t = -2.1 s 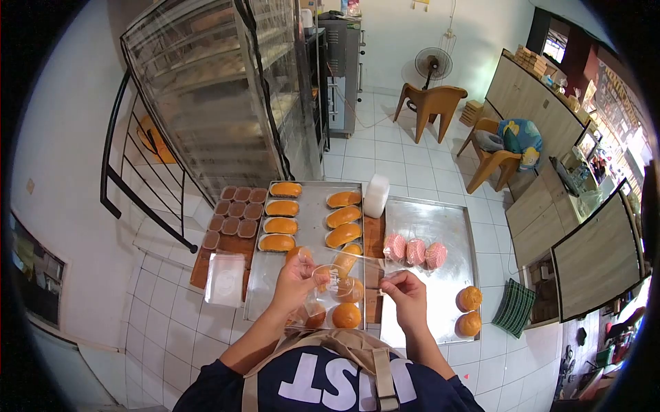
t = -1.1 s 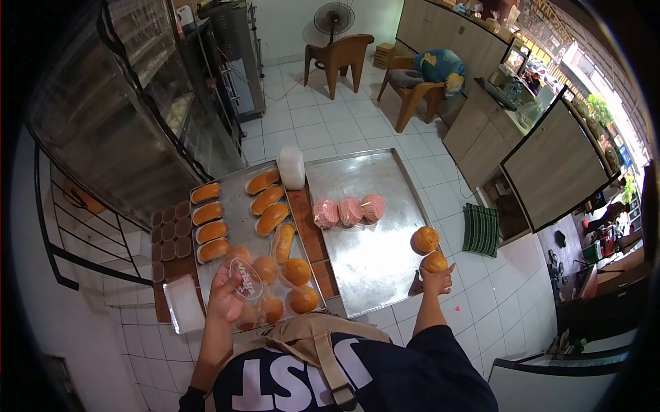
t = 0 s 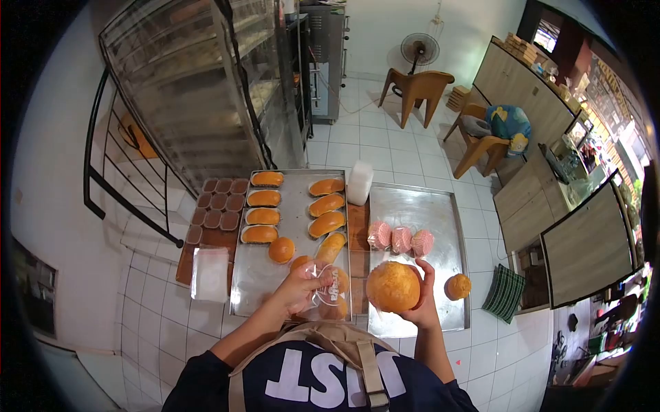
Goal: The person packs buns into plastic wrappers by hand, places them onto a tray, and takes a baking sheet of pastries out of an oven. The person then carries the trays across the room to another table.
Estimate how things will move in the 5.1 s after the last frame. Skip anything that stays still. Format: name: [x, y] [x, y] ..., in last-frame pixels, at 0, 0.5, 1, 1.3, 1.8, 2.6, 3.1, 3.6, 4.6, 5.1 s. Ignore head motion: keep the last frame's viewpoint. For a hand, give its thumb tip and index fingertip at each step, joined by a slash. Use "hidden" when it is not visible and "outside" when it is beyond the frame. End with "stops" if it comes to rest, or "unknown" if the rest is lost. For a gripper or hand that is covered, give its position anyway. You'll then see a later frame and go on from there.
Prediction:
round bun in pink paper cup: [393, 286] [376, 295] [358, 275] [346, 278] [350, 282] [364, 293] [354, 281] [344, 311] [333, 288] [352, 284]
clear plastic wrapper with logo: [334, 285] [336, 290] [334, 293] [335, 297] [341, 299] [364, 287] [354, 277] [349, 310] [338, 287] [351, 285]
left hand: [329, 277]/[330, 265] [313, 269]/[343, 268] [302, 256]/[349, 264] [320, 256]/[352, 259] [313, 247]/[338, 250] [352, 251]/[360, 248] [339, 246]/[343, 246] [359, 292]/[352, 288] [301, 253]/[297, 252] [308, 259]/[300, 259]
right hand: [393, 310]/[418, 259] [378, 318]/[407, 269] [384, 303]/[386, 272] [372, 308]/[378, 275] [388, 267]/[384, 266] [396, 260]/[399, 258] [422, 273]/[413, 274] [363, 294]/[361, 292] [402, 284]/[406, 280] [391, 278]/[395, 277]

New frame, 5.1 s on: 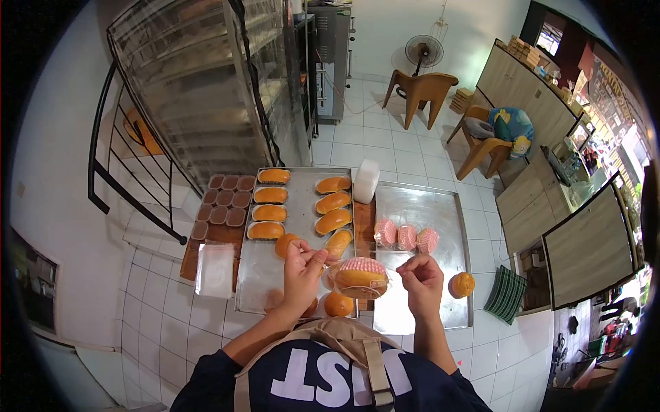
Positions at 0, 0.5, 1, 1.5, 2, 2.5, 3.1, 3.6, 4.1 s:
round bun in pink paper cup: [361, 278] [367, 282] [393, 282] [381, 300] [395, 297] [443, 240] stops
clear plastic wrapper with logo: [359, 279] [366, 282] [392, 282] [381, 299] [394, 297] [443, 239] stops
left hand: [321, 251]/[312, 251] [335, 260]/[337, 253] [355, 278]/[359, 257] [356, 281]/[355, 277] [312, 279]/[309, 273] [244, 290]/[241, 285] [218, 284]/[198, 281] [209, 282]/[196, 281] [185, 267]/[183, 268]
right hand: [401, 270]/[406, 269] [404, 275]/[406, 264] [415, 279]/[415, 277] [418, 290]/[419, 289] [426, 285]/[424, 283] [439, 246]/[440, 245] [482, 339]/[478, 336] [436, 341]/[442, 342] [411, 352]/[411, 352]

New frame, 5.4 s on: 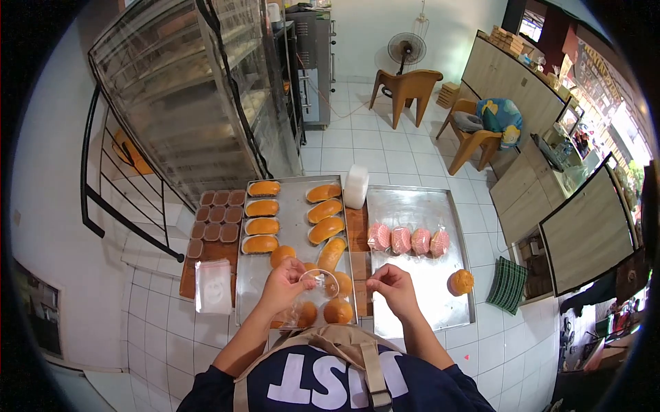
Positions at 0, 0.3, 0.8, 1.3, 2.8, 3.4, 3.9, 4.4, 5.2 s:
round bun in pink paper cup: [460, 282] [460, 282] [460, 282] [463, 280] [365, 288] [353, 281] [342, 302] [368, 299] [345, 315]
clear plastic wrapper with logo: [332, 284] [334, 287] [295, 279] [294, 285] [337, 289] [339, 294] [339, 300] [365, 287] [350, 314]
left hand: [311, 281]/[305, 270] [315, 281]/[307, 268] [288, 276]/[282, 264] [282, 280]/[279, 268] [292, 265]/[327, 265] [318, 258]/[356, 267] [329, 260]/[354, 265] [342, 261]/[363, 251] [352, 296]/[350, 294]
right hand: [369, 283]/[373, 280] [367, 307]/[356, 276] [446, 292]/[473, 296] [452, 278]/[478, 288] [370, 307]/[384, 265] [376, 313]/[378, 274] [374, 273]/[374, 276] [394, 257]/[395, 260] [360, 292]/[358, 293]

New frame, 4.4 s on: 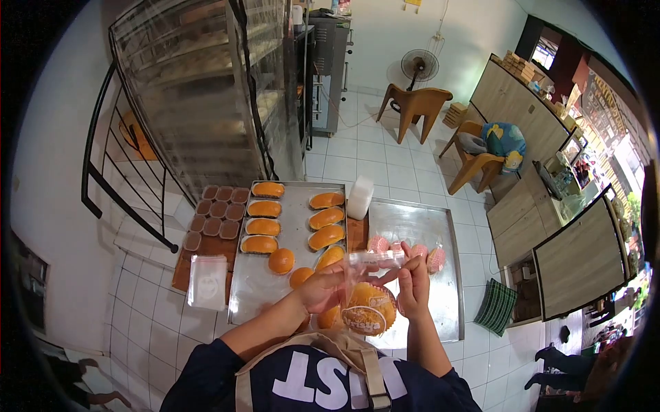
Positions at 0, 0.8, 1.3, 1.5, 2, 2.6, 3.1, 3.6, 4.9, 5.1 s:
round bun in pink paper cup: [369, 308] [343, 322] [339, 329] [341, 325] [327, 295] [351, 296] [359, 301] [375, 300] [451, 264] [450, 265]
clear plastic wrapper with logo: [369, 296] [348, 321] [350, 331] [349, 329] [329, 295] [349, 297] [357, 300] [372, 300] [451, 264] [450, 265]
left hand: [350, 268]/[370, 261] [354, 303]/[352, 302] [355, 318]/[352, 312] [356, 311]/[350, 307] [302, 263]/[299, 264] [321, 269]/[318, 267] [333, 277]/[328, 273] [344, 291]/[348, 283] [267, 320]/[261, 313] [266, 321]/[260, 312]
right hand: [400, 269]/[400, 272] [361, 301]/[359, 301] [360, 321]/[357, 322] [360, 314]/[360, 314] [458, 286]/[461, 287] [384, 296]/[393, 296] [391, 301]/[391, 293] [405, 296]/[407, 293] [451, 271]/[455, 268] [455, 278]/[462, 272]

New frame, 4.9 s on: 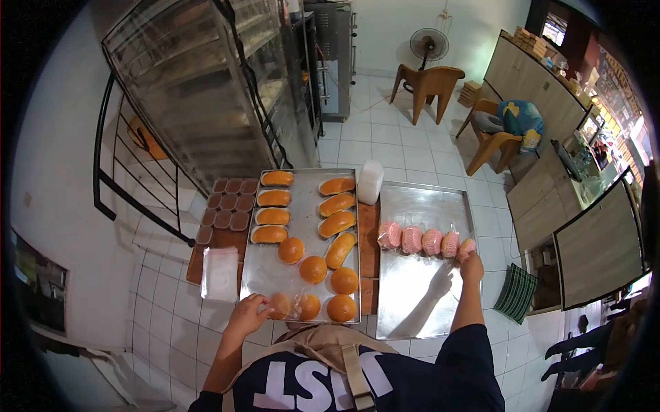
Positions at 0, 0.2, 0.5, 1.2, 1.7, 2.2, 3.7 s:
crumpled thin clear plastic: [285, 306] [285, 306] [285, 306] [285, 306] [256, 293] [222, 264] [222, 262]
left hand: [272, 311]/[266, 304] [272, 312]/[265, 303] [273, 310]/[268, 299] [251, 303]/[262, 303] [242, 274]/[242, 269] [216, 272]/[215, 262] [426, 368]/[431, 334]
right hand: [466, 257]/[470, 255] [471, 265]/[478, 259] [473, 319]/[474, 321] [351, 388]/[359, 386] outside outside [456, 379]/[467, 355]

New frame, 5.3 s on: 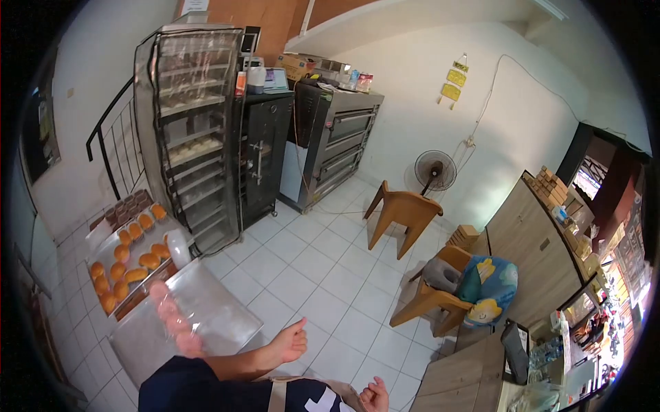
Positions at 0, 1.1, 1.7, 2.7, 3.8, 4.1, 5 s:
dark oven door with window: [264, 160] [266, 145] [300, 145] [314, 139] [310, 142] [307, 144] [316, 115]
baking sheet of topped pastries: hidden [263, 136] [263, 136] [262, 149] [296, 200] [317, 192] [337, 178]
left hand: [290, 333]/[296, 329] [262, 134]/[247, 129] [279, 152]/[274, 150] [254, 173]/[251, 173] [299, 256]/[297, 254] [326, 249]/[322, 248] [355, 260]/[342, 259]
right hand: [375, 382]/[374, 374] [302, 173]/[302, 167] [324, 133]/[321, 135] [349, 125]/[354, 130] [335, 138]/[337, 138] [325, 145]/[323, 145] [345, 178]/[333, 184]

